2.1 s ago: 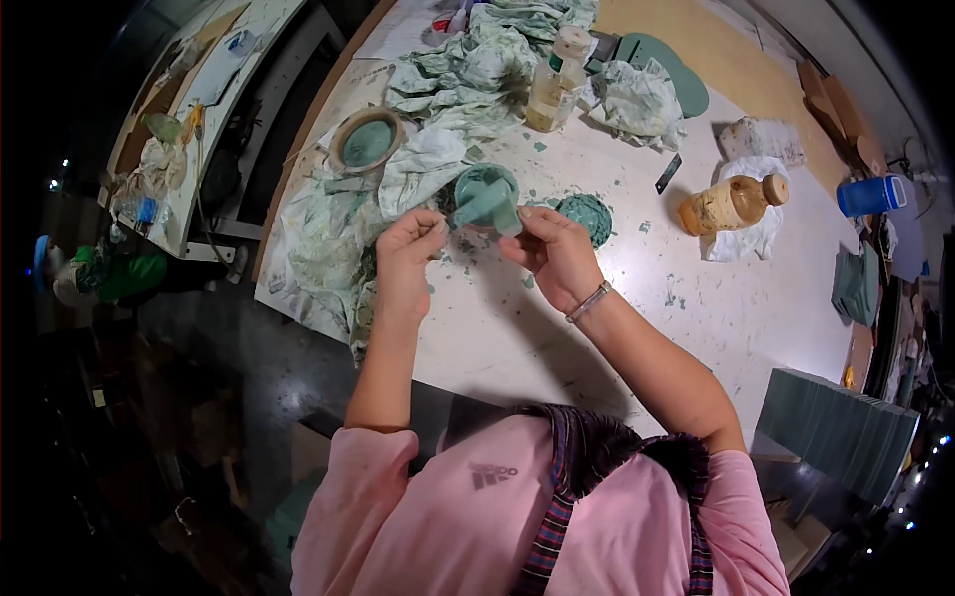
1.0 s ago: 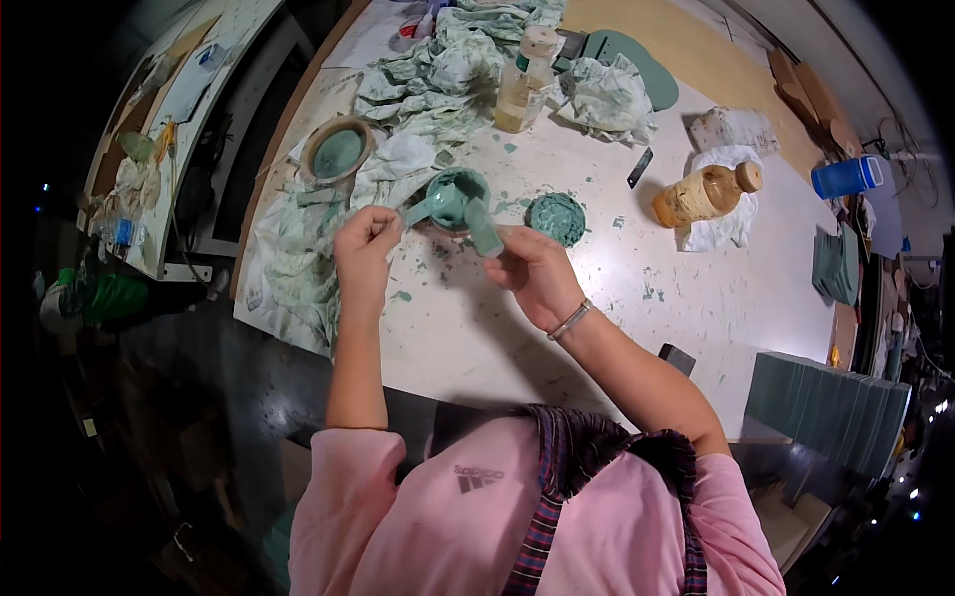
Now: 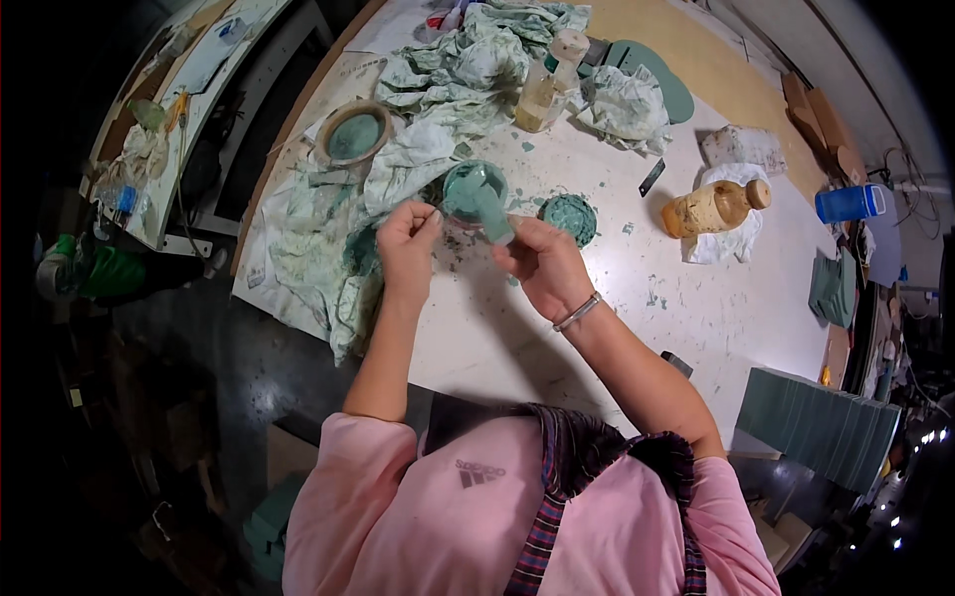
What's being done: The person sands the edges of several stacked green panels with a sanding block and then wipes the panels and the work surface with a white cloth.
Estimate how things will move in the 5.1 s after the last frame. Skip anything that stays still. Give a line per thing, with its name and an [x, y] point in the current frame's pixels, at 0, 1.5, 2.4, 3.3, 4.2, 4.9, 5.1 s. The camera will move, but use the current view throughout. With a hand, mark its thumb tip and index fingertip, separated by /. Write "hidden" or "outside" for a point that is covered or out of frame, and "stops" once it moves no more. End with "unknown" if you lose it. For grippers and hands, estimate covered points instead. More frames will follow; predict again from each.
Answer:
narrow green-coated sanding block: [494, 216] [554, 249] [710, 379] [893, 392] [831, 452] [831, 481] [863, 486]
left hand: [441, 222]/[440, 224] [433, 213]/[425, 207] [709, 387]/[714, 367] [892, 396]/[897, 384] [832, 456]/[836, 440] [834, 481]/[828, 485] [855, 488]/[848, 489]
right hand: [520, 218]/[505, 224] [579, 260]/[558, 252] [831, 544]/[843, 514] [851, 479]/[881, 465] [891, 459]/[911, 409] [895, 427]/[900, 385] [895, 426]/[900, 386]

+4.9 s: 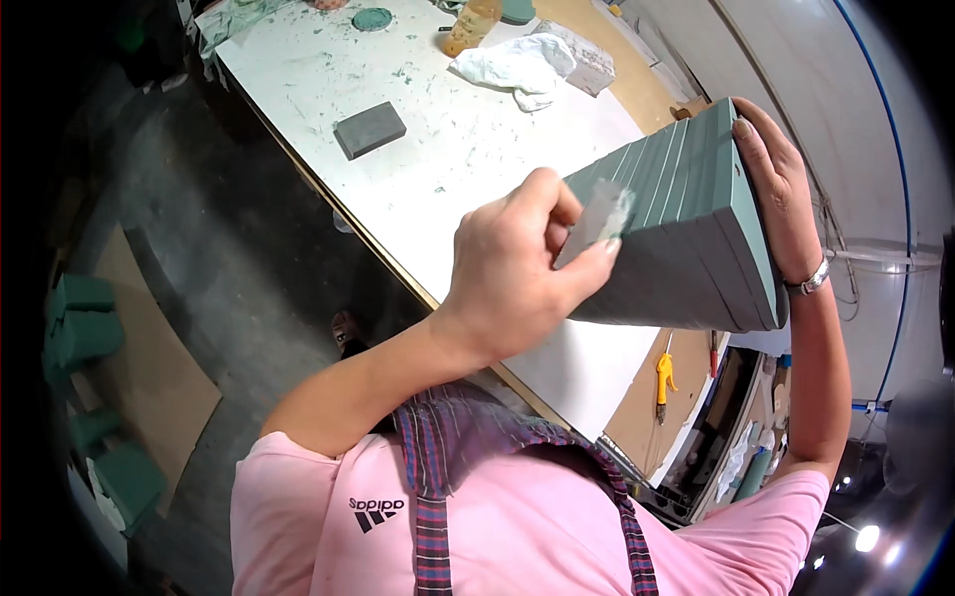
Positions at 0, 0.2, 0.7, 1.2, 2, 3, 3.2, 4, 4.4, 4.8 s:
narrow green-coated sanding block: [597, 225] [703, 198] [569, 240] [521, 251] [475, 266] [819, 240] [636, 136] [358, 7] [361, 15] [361, 15]
white cloth: [518, 66] [518, 66] [518, 66] [518, 66] [518, 66] [518, 66] [518, 66] [518, 66] [528, 58] [509, 106]
left hand: [615, 245]/[588, 227] [688, 234]/[648, 201] [575, 260]/[548, 251] [527, 265]/[505, 265] [484, 277]/[478, 288] [791, 256]/[740, 237] [631, 173]/[607, 154] [366, 15]/[366, 13] [512, 78]/[519, 62] [500, 88]/[508, 88]
right hand: [738, 121]/[729, 107] [737, 117]/[726, 103] [742, 123]/[731, 106] [763, 127]/[747, 107] [772, 132]/[752, 106] [729, 115]/[714, 97] [739, 123]/[727, 105] [750, 159]/[748, 149] [746, 141]/[742, 141] [742, 157]/[742, 135]

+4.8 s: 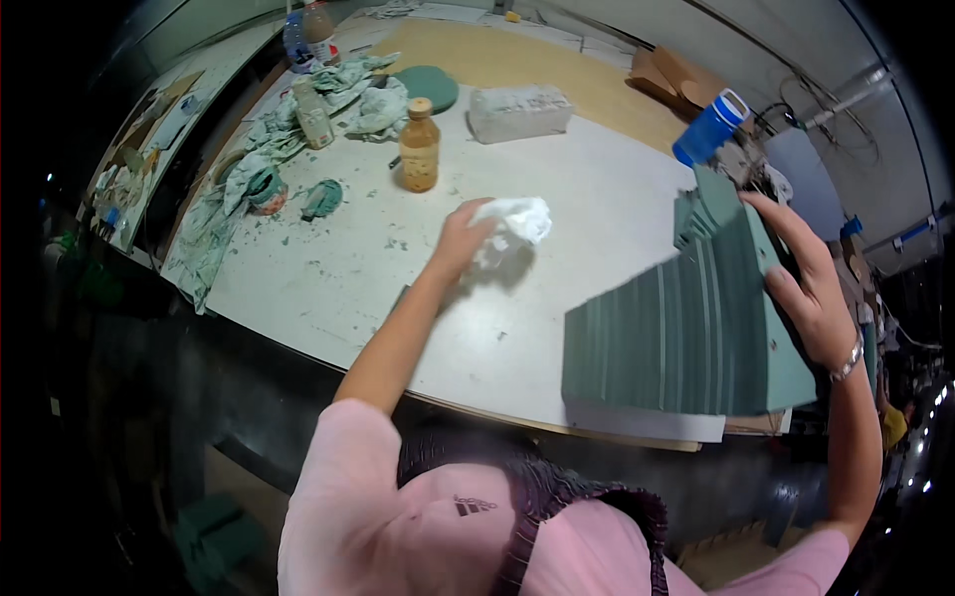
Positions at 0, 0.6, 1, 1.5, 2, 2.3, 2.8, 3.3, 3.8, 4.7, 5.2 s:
white cloth: [509, 229] [608, 382] [629, 377] [537, 388] [517, 402] [632, 397] [583, 371] [663, 352] [555, 365] [572, 378] [586, 433]
left hand: [490, 216]/[495, 208] [598, 420]/[618, 414] [620, 409]/[642, 411] [597, 422]/[610, 416] [581, 434]/[588, 426] [613, 429]/[631, 422] [601, 409]/[620, 403] [654, 396]/[667, 378] [591, 388]/[595, 365] [592, 409]/[591, 372] [570, 411]/[588, 369]
right hand: [768, 272]/[753, 204] [744, 241]/[736, 178] [751, 233]/[733, 175] [763, 237]/[737, 183] [758, 239]/[741, 186] [759, 236]/[732, 184] [767, 232]/[742, 186] [767, 231]/[743, 181] [781, 229]/[755, 180] [763, 235]/[735, 190] [892, 327]/[866, 245]

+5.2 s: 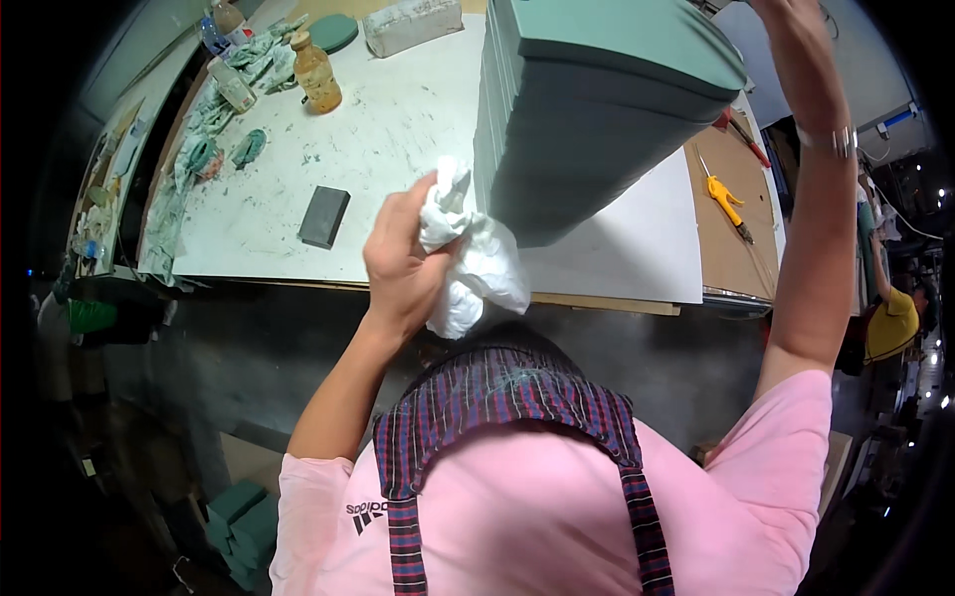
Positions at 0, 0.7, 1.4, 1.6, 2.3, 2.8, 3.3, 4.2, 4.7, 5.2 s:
white cloth: [472, 256] [558, 173] [512, 215] [476, 277] [477, 279] [472, 268] [476, 268] [455, 269] [447, 248] [380, 115]
left hand: [446, 233]/[436, 169] [544, 221]/[574, 185] [496, 218]/[492, 173] [473, 260]/[469, 225] [486, 272]/[474, 233] [497, 266]/[490, 222] [496, 269]/[488, 215] [459, 240]/[464, 210] [463, 239]/[480, 225] [377, 128]/[388, 88]
right hand: outside [724, 69]/[694, 31] [732, 75]/[700, 21] [741, 72]/[694, 26] [785, 88]/[727, 30] [695, 196]/[692, 177] [595, 239]/[599, 208] [596, 233]/[603, 207] [596, 235]/[601, 212] [664, 219]/[651, 203]

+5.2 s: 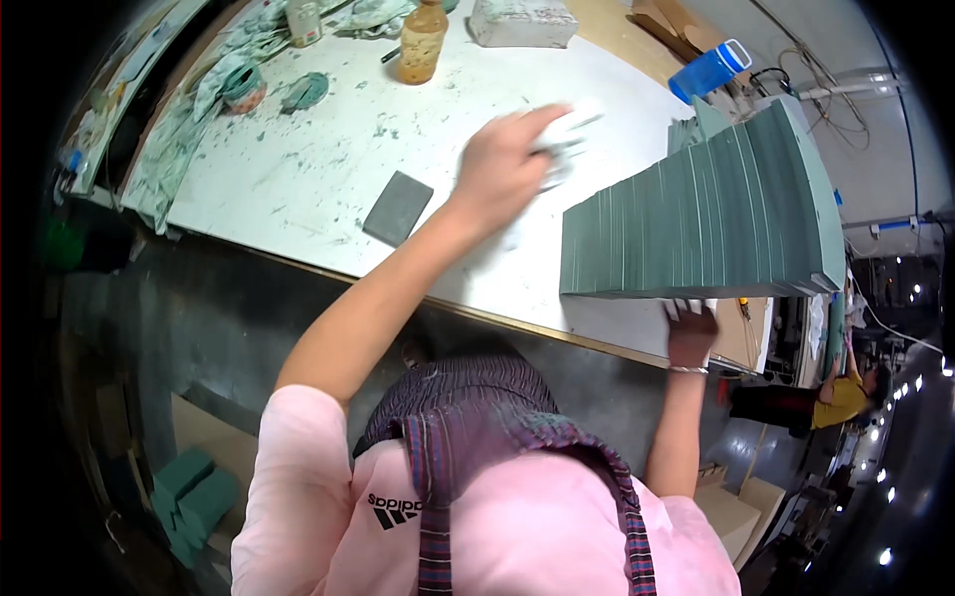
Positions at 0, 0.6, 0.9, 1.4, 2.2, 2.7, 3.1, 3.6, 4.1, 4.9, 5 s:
white cloth: [555, 146] [714, 88] [612, 138] [529, 81] stops
left hand: [536, 153]/[559, 114] [663, 158]/[703, 131] [601, 180]/[620, 163] [715, 166]/[721, 153] [707, 144]/[709, 133] [714, 157]/[720, 146] [714, 170]/[708, 157] [748, 137]/[753, 133] [754, 132]/[757, 126] stops
right hand: [710, 302]/[702, 284] [842, 203]/[835, 167] [815, 179]/[815, 155] [815, 182]/[817, 160] unknown

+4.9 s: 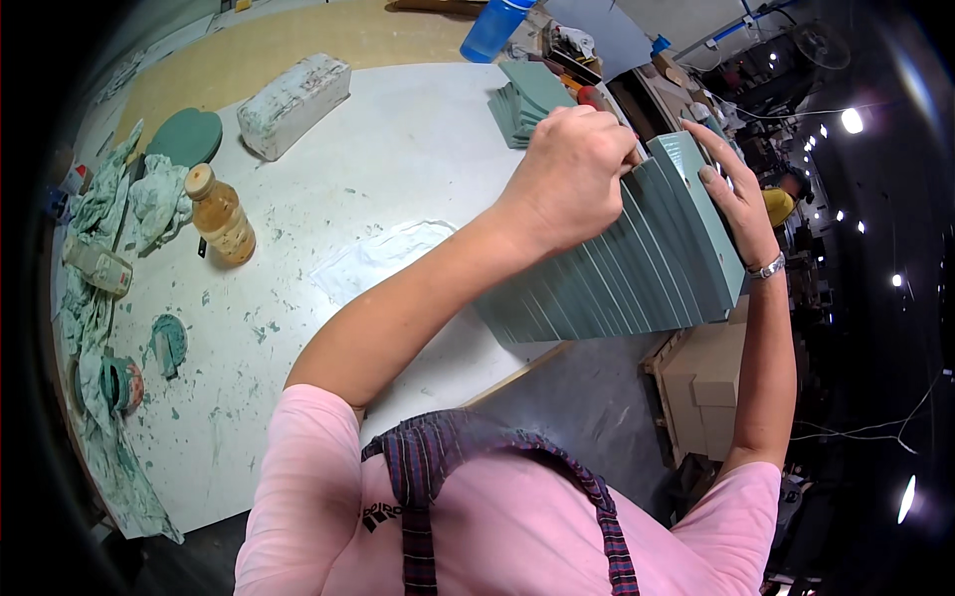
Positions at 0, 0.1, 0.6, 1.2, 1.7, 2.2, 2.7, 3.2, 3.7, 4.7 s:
white cloth: [380, 262] [380, 262] [380, 262] [388, 283] [365, 390] [344, 306] [268, 355] [265, 321] [244, 309] [254, 302]
plastic bottle of amber liquid: [221, 219] [221, 219] [221, 219] [221, 219] [221, 219] [221, 219] [221, 219] [225, 216] [254, 232] [328, 216]
left hand: [624, 161]/[624, 160] [623, 162]/[624, 158] [612, 163]/[602, 157] [385, 304]/[378, 302] [366, 306]/[365, 305] [318, 370]/[305, 362] [303, 285]/[310, 275] [247, 299]/[261, 282] [225, 282]/[238, 270] [251, 280]/[264, 263]
right hand: [704, 172]/[691, 127] [704, 172]/[692, 129] [703, 168]/[690, 126] [746, 179]/[752, 118] [422, 293]/[418, 281] [420, 217]/[421, 226] [358, 252]/[358, 246] [235, 237]/[248, 174] [287, 247]/[269, 199] [333, 227]/[324, 209]

